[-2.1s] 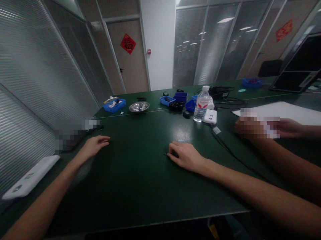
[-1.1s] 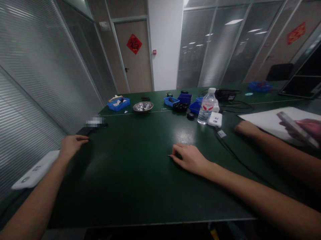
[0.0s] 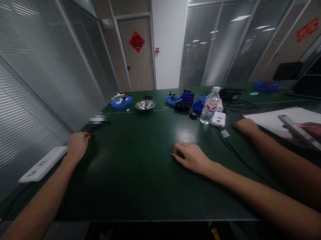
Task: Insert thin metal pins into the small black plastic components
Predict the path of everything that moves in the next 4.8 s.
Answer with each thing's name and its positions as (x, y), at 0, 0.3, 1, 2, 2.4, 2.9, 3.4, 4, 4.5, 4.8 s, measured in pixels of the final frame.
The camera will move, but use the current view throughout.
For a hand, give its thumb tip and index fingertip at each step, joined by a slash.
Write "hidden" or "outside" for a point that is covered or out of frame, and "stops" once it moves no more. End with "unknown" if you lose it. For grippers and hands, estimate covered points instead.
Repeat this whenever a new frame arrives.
small black plastic component: hidden hidden (160, 153) (166, 158) (168, 156) (167, 156) (167, 158) (164, 160) (164, 165) (164, 165)
left hand: (91, 137)/(90, 136) (91, 137)/(91, 137) (159, 155)/(158, 156) (164, 161)/(167, 161) (165, 160)/(169, 158) (164, 159)/(168, 157) (165, 162)/(169, 159) (165, 166)/(168, 148) (163, 167)/(164, 160) (165, 157)/(166, 153)
right hand: (175, 156)/(176, 155) (175, 156)/(177, 155) (173, 156)/(175, 155) (173, 159)/(174, 159) (173, 159)/(174, 158) (173, 158)/(174, 158) (171, 161)/(172, 161) (173, 159)/(174, 158) (174, 155)/(175, 155) (174, 154)/(176, 154)

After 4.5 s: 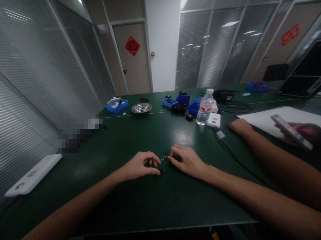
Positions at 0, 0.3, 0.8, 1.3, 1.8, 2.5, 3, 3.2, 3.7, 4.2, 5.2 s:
thin metal pin tool: (167, 157) (166, 155) (166, 156) (166, 156) (166, 157) (166, 157) (166, 156) (166, 156) (166, 157) (166, 157) (169, 149)
small black plastic component: (160, 171) (160, 171) (160, 171) (160, 171) (160, 171) (160, 171) (160, 171) (160, 171) (160, 171) (146, 161) (127, 148)
tiny green circuit board: (162, 160) (163, 159) (162, 161) (160, 160) hidden hidden (148, 157) (148, 158) (148, 157) hidden hidden
left hand: (160, 172)/(161, 164) (161, 161)/(162, 157) (160, 162)/(162, 161) (154, 158)/(159, 156) (159, 171)/(162, 163) (153, 160)/(154, 161) (148, 158)/(152, 156) (148, 160)/(150, 158) (148, 158)/(151, 157) (154, 167)/(154, 162) (127, 149)/(130, 146)
right hand: (170, 159)/(172, 158) (171, 157)/(172, 157) (170, 158)/(172, 158) (170, 158)/(172, 158) (170, 158)/(172, 158) (170, 158)/(172, 158) (170, 159)/(172, 158) (170, 159)/(172, 158) (170, 159)/(172, 158) (171, 158)/(172, 158) (172, 152)/(174, 152)

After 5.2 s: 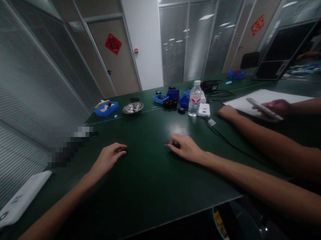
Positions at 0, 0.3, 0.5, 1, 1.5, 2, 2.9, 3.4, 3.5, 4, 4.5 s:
small black plastic component: (125, 150) (96, 149) (91, 149) (86, 149) hidden hidden hidden hidden hidden hidden hidden
left hand: (125, 152)/(127, 149) (97, 149)/(96, 148) (90, 149)/(90, 148) (87, 150)/(88, 148) (80, 153)/(79, 152) (74, 155)/(76, 154) (77, 154)/(76, 155) stops

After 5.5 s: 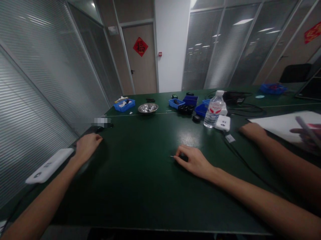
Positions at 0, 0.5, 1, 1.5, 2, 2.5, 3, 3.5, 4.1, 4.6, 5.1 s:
thin metal pin tool: (173, 157) (172, 157) (171, 163) (170, 163) (170, 162) (171, 161) (172, 161) (174, 159) stops
small black plastic component: hidden (164, 161) (164, 162) (166, 164) (166, 163) (167, 164) (164, 165) (163, 165) (164, 165) (161, 162) (156, 156)
left hand: (103, 139)/(102, 140) (165, 165)/(168, 161) (165, 165)/(167, 161) (164, 168)/(169, 164) (163, 167)/(169, 163) (167, 169)/(171, 163) (168, 173)/(174, 159) (160, 156)/(166, 151) (165, 170)/(162, 167) (161, 164)/(160, 154) (155, 159)/(160, 155)
right hand: (177, 158)/(178, 158) (177, 160)/(178, 159) (176, 165)/(176, 164) (175, 165)/(177, 165) (176, 165)/(177, 166) (174, 166)/(175, 166) (177, 163)/(177, 163) (179, 161)/(180, 161) stops

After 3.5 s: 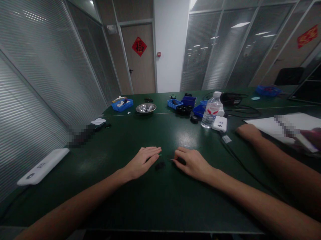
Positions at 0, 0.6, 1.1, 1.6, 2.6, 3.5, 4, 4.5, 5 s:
small black plastic component: (160, 166) (161, 165) (158, 162) (154, 157) (93, 139) hidden hidden hidden hidden
left hand: (158, 156)/(163, 151) (162, 170)/(159, 168) (159, 165)/(158, 155) (152, 159)/(158, 156) (93, 140)/(93, 136) stops

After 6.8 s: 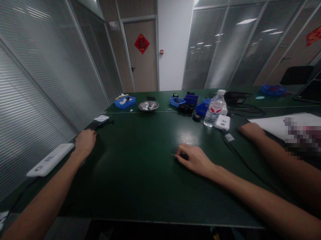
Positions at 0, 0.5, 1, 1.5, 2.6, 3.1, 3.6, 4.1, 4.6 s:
small black plastic component: hidden hidden hidden (126, 137) (165, 159) stops
left hand: (97, 135)/(96, 137) (97, 135)/(95, 137) (98, 135)/(94, 137) (125, 139)/(127, 139) (165, 166)/(166, 147) (165, 166)/(167, 148) (165, 167)/(166, 148) (164, 163)/(168, 159) (164, 163)/(169, 160)

